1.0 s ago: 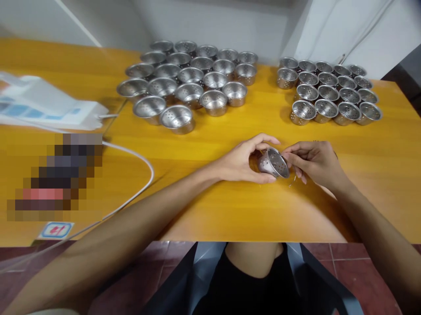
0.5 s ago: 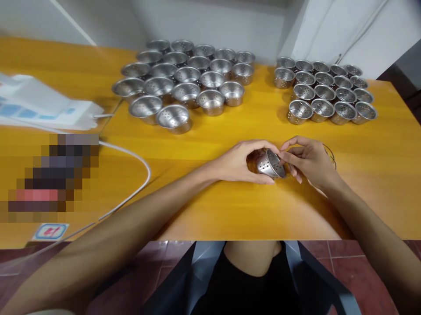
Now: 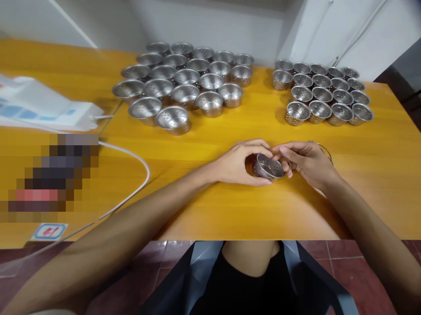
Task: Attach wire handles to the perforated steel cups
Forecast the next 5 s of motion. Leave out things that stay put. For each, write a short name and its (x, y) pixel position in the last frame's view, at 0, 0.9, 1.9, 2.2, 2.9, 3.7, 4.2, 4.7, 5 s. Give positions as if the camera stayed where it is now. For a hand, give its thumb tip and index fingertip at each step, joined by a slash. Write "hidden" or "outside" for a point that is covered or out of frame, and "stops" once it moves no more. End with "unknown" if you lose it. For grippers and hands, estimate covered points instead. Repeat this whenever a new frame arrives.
perforated steel cup: (268, 167) (262, 168) (264, 168) (267, 164) (266, 147) (277, 153) (264, 112) (275, 92) (279, 91)
curved wire handle: (277, 161) (270, 167) (270, 166) (273, 160) (274, 142) (280, 150) hidden hidden hidden
left hand: (270, 185)/(276, 164) (268, 186)/(273, 169) (267, 185)/(271, 166) (268, 182)/(276, 142) (268, 161)/(265, 131) (272, 164)/(284, 138) (266, 125)/(257, 102) (275, 104)/(267, 79) (278, 106)/(271, 74)
right hand: (280, 150)/(276, 155) (266, 172)/(283, 179) (270, 167)/(281, 178) (269, 159)/(274, 148) (280, 141)/(286, 139) (280, 150)/(274, 143) (290, 139)/(283, 138) (272, 160)/(262, 162) (272, 159)/(262, 160)

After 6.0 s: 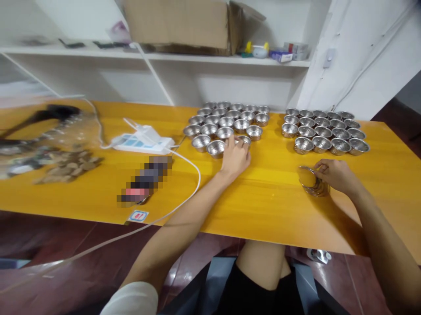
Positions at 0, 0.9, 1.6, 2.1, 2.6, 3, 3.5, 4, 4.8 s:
perforated steel cup: (242, 142) (273, 167) (273, 168) (281, 174) (281, 175) (274, 170) (264, 162) (265, 168) (278, 170)
curved wire handle: hidden (310, 165) (306, 162) (304, 159) (300, 156) (299, 156) (297, 156) (296, 161) (292, 159)
left hand: (250, 152)/(252, 151) (276, 178)/(266, 174) (277, 181)/(275, 158) (277, 188)/(285, 159) (275, 190)/(286, 163) (265, 166)/(287, 167) (264, 157)/(276, 166) (267, 159)/(276, 172) (268, 160)/(277, 163)
right hand: (319, 173)/(316, 171) (315, 164)/(314, 167) (310, 163)/(311, 163) (307, 161)/(309, 163) (308, 160)/(310, 163) (306, 160)/(309, 164) (306, 160)/(308, 165) (305, 163)/(302, 163) (297, 167)/(303, 172)

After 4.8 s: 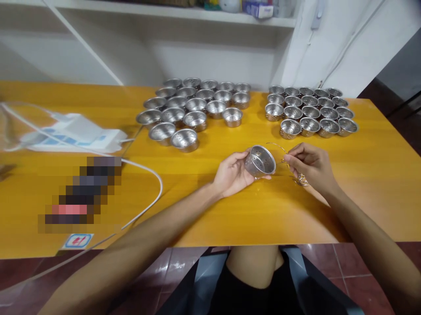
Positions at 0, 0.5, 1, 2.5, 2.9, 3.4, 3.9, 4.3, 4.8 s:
left hand: (248, 151)/(260, 153) (252, 153)/(259, 149) (250, 149)/(262, 153) (257, 155)/(267, 148) (259, 155)/(268, 147) (259, 154)/(267, 146) (259, 153)/(267, 147) (261, 154)/(269, 147) (258, 146)/(271, 154)
right hand: (283, 157)/(290, 161) (284, 159)/(290, 163) (285, 162)/(291, 167) (287, 158)/(292, 163) (286, 158)/(292, 162) (285, 157)/(292, 162) (287, 156)/(292, 161) (287, 155)/(291, 161) (281, 163)/(276, 159)

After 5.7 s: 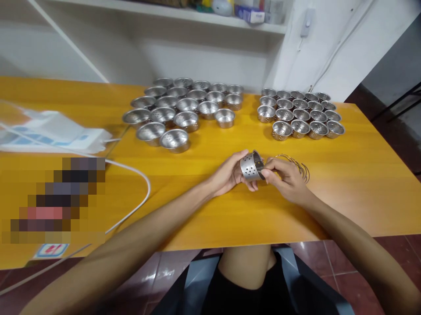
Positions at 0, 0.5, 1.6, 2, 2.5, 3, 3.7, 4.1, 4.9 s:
perforated steel cup: (252, 166) (252, 166) (252, 166) (253, 167) (252, 170) (253, 163) (300, 145) (311, 144) (335, 143)
left hand: (250, 149)/(260, 167) (251, 149)/(262, 165) (251, 149)/(262, 165) (252, 149)/(261, 168) (250, 153)/(256, 168) (249, 148)/(260, 155) (244, 152)/(243, 145) (245, 153)/(244, 146) (213, 141)/(214, 129)
right hand: (261, 172)/(263, 183) (258, 173)/(261, 183) (257, 175)/(259, 185) (257, 176)/(258, 187) (254, 181)/(258, 171) (255, 177)/(259, 174) (294, 151)/(300, 150) unknown

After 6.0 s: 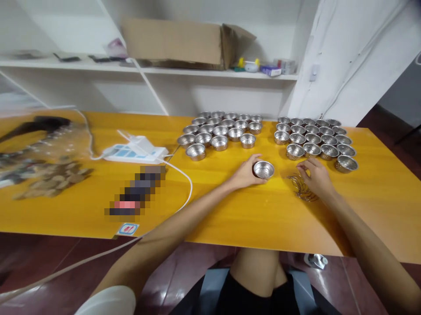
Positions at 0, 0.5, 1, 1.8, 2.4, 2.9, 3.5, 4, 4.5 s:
perforated steel cup: (263, 171) (278, 182) (276, 181) (277, 183) (278, 182) (275, 180) stops
curved wire handle: hidden (303, 165) (290, 179) (290, 191) (292, 190) (284, 184) (282, 181) stops
left hand: (267, 182)/(263, 156) (281, 197)/(280, 170) (278, 201)/(279, 171) (282, 200)/(283, 178) (284, 200)/(283, 178) (283, 198)/(282, 177) (277, 186)/(280, 174) (276, 180)/(280, 178) (274, 174)/(279, 182)
right hand: (298, 167)/(296, 170) (305, 159)/(304, 161) (288, 171)/(288, 172) (279, 177)/(285, 179) (281, 174)/(288, 176) (283, 187)/(280, 177) (280, 189)/(284, 186) (284, 181)/(283, 188) (283, 178)/(288, 191)

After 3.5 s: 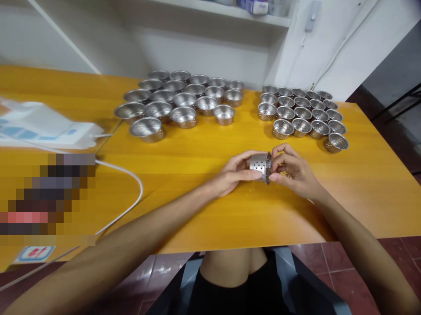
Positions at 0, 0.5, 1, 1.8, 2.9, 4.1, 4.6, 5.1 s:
perforated steel cup: (261, 167) (262, 169) (261, 168) (261, 167) (260, 167) (282, 154) (313, 144) (315, 145)
left hand: (264, 177)/(268, 159) (263, 169)/(267, 165) (261, 161)/(265, 169) (257, 154)/(264, 169) (259, 160)/(260, 169) (255, 148)/(272, 164) (260, 154)/(272, 164) (260, 155)/(271, 166)
right hand: (268, 180)/(272, 175) (273, 169)/(271, 177) (273, 166)/(277, 181) (277, 163)/(284, 179) (268, 171)/(282, 185) (289, 147)/(295, 147) (323, 141)/(324, 138) (308, 144)/(312, 140)

